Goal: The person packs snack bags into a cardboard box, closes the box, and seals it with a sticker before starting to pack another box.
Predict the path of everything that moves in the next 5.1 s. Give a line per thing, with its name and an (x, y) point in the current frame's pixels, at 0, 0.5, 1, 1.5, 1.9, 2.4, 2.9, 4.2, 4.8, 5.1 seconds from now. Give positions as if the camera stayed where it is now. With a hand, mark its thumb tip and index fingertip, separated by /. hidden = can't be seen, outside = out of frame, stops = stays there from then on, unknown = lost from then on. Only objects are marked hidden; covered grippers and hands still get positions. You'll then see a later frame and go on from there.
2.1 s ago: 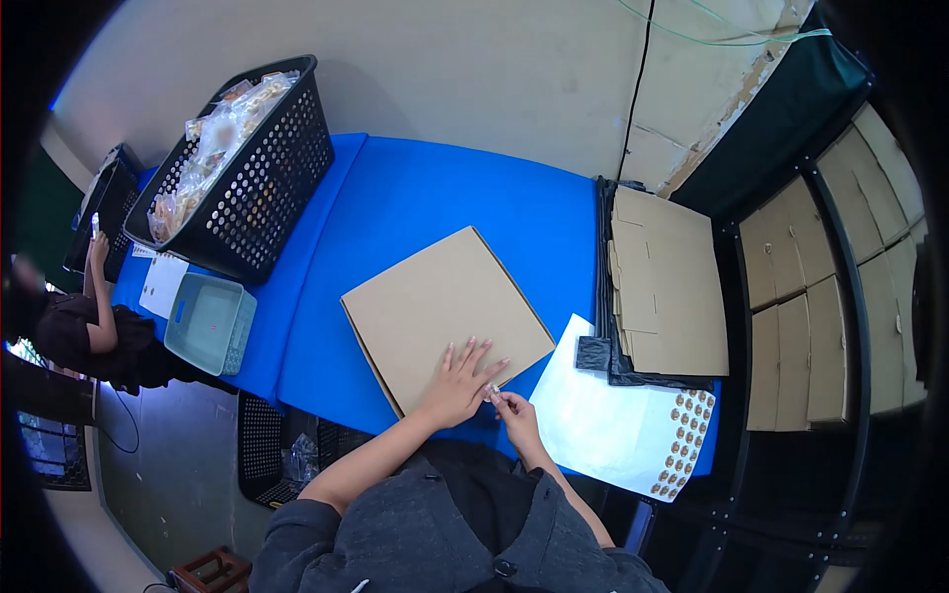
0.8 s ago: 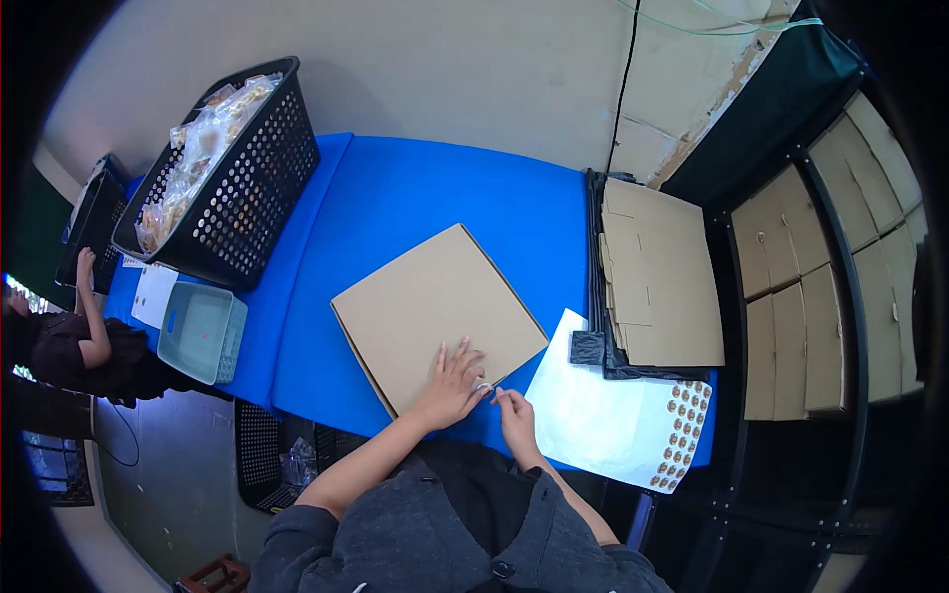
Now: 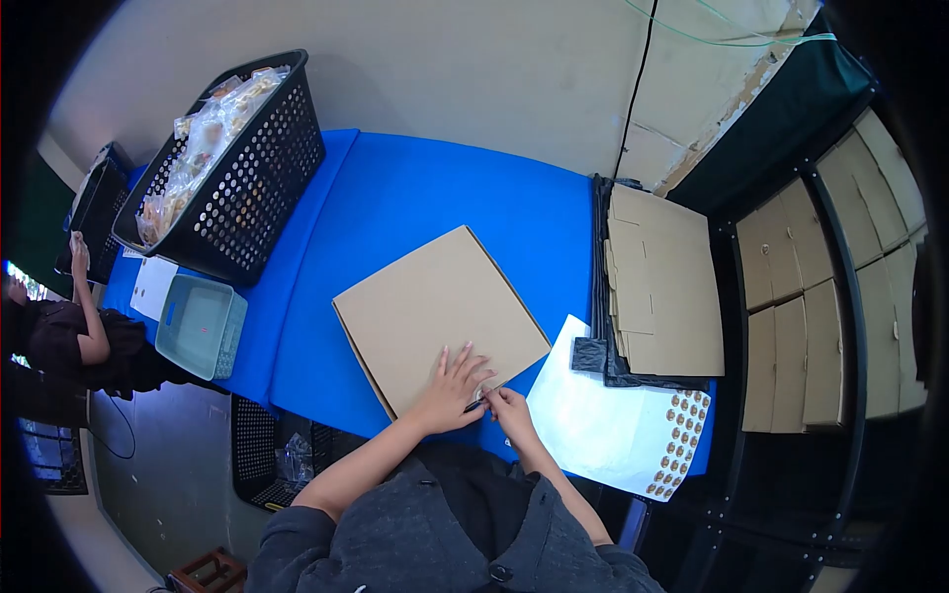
right hand: (487, 387)/(481, 400) (488, 387)/(488, 404) (486, 388)/(501, 409) (480, 389)/(489, 406) (485, 393)/(490, 415) (494, 383)/(496, 404) (487, 385)/(496, 405) (494, 381)/(505, 384) (492, 387)/(497, 386) (499, 387)/(506, 388)

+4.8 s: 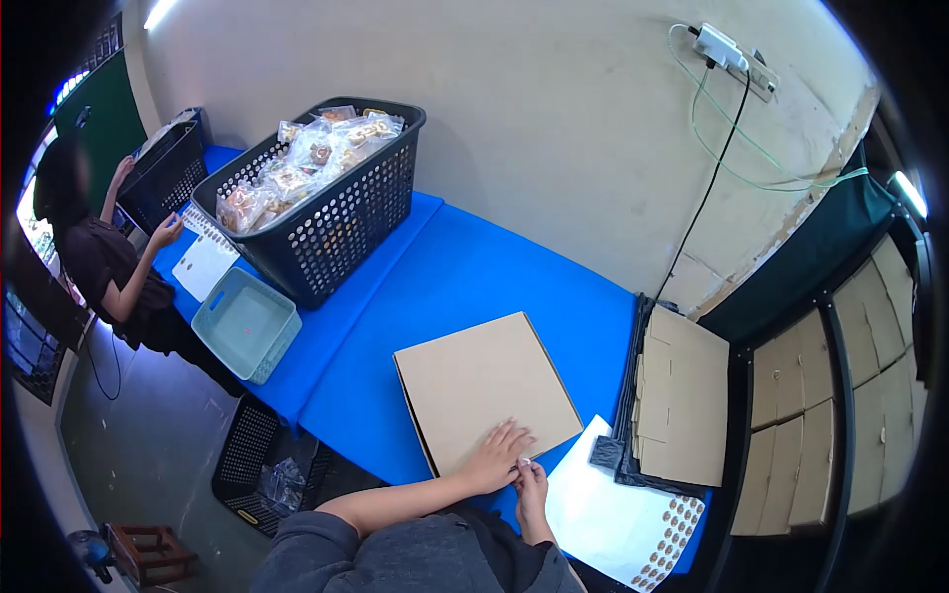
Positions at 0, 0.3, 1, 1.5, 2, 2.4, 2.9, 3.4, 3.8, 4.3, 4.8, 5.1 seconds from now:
left hand: (522, 466)/(534, 438) (522, 473)/(535, 443) (525, 455)/(524, 454) (524, 471)/(518, 469) (525, 464)/(524, 464) (522, 465)/(524, 464) (515, 464)/(513, 456) (521, 456)/(524, 435) stops

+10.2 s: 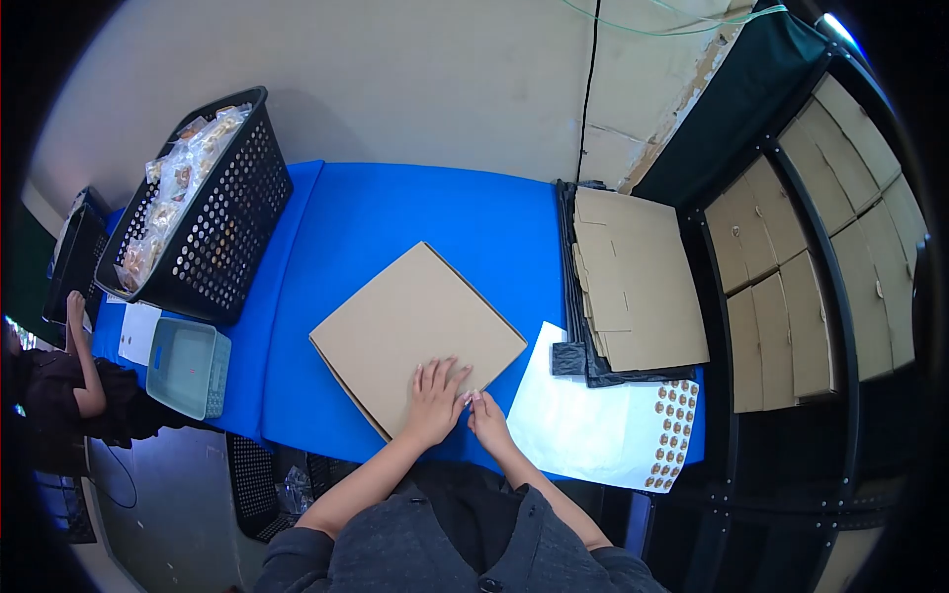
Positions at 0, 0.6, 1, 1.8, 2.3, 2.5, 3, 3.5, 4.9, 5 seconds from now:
right hand: (476, 393)/(471, 409) (475, 391)/(466, 411) (476, 392)/(476, 403) (479, 397)/(477, 401) (496, 397)/(496, 397) (476, 398)/(476, 409) (474, 396)/(487, 400) (480, 390)/(489, 402) (471, 388)/(480, 398) (474, 388)/(480, 397)

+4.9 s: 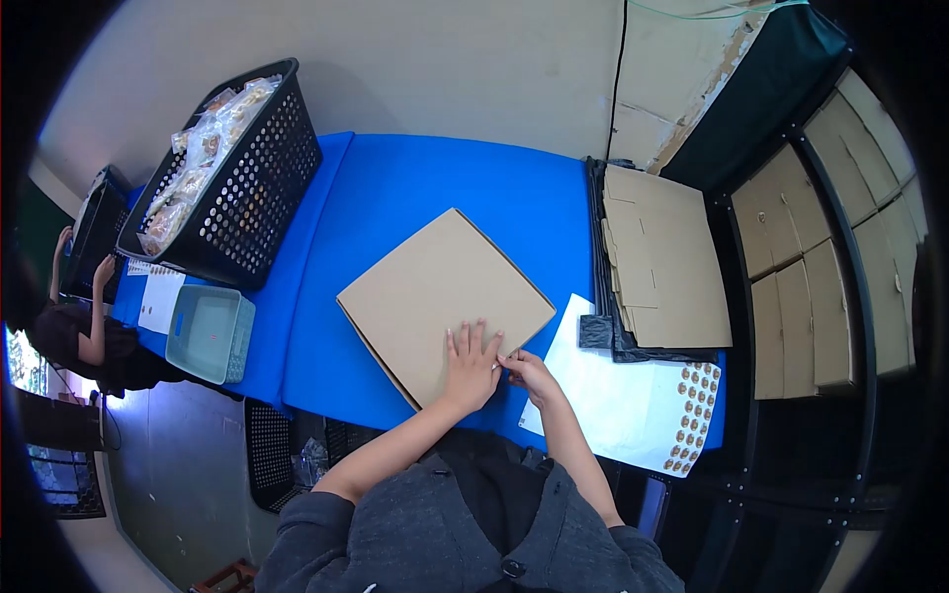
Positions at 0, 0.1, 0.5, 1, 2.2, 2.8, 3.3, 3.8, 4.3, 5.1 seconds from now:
closed brown cardboard box: (445, 307) (445, 307) (445, 307) (445, 307) (445, 307) (445, 307) (445, 307) (431, 323) (423, 334) (381, 352)
small round sticker: (500, 360) (499, 360) (497, 360) (495, 360) (493, 356) (494, 350) (454, 406) stops
right hand: (499, 354)/(507, 365) (502, 354)/(507, 364) (492, 364)/(513, 367) (508, 343)/(515, 360) (502, 359)/(507, 376) (492, 358)/(493, 381) (504, 339)/(493, 373) (582, 354)/(558, 373) (512, 361)/(514, 357) (435, 423)/(460, 394)

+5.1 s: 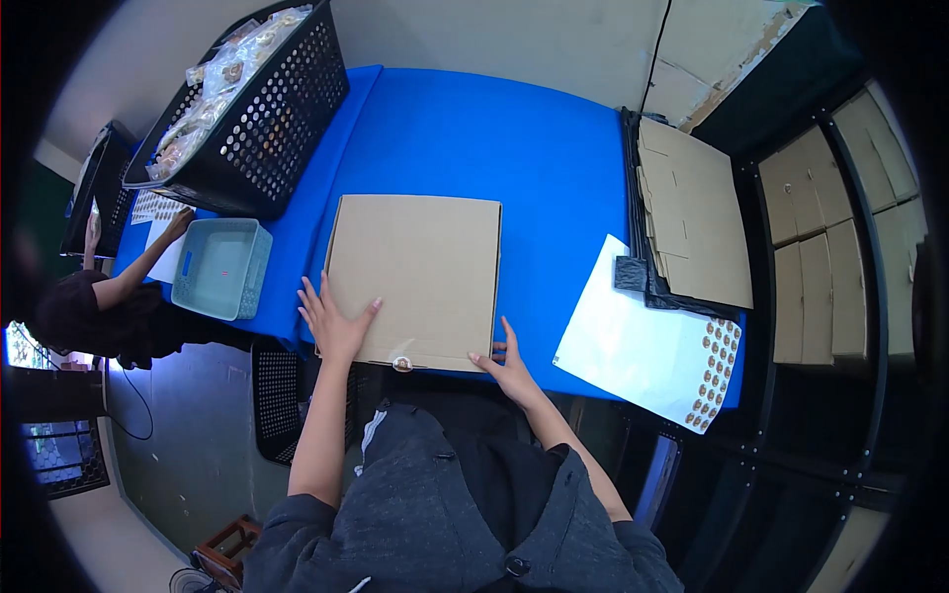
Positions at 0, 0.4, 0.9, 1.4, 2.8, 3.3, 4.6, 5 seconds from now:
closed brown cardboard box: (415, 279) (401, 267) (391, 265) stops
small round sticker: (402, 363) (402, 363) (389, 347) (392, 339) (383, 342) (375, 344) (370, 339) (362, 343)
left hand: (374, 303)/(319, 273) (361, 287)/(316, 249) (348, 285)/(318, 249) (340, 285)/(314, 250) (361, 352)/(360, 346) (360, 349)/(359, 341) (365, 345)/(365, 340) (368, 360)/(369, 301)
right hand: (474, 354)/(498, 326) (445, 350)/(475, 317) (365, 359)/(363, 350) (375, 357)/(366, 346) (455, 380)/(458, 366) (370, 363)/(365, 352) (374, 352)/(374, 346) (381, 343)/(386, 325)

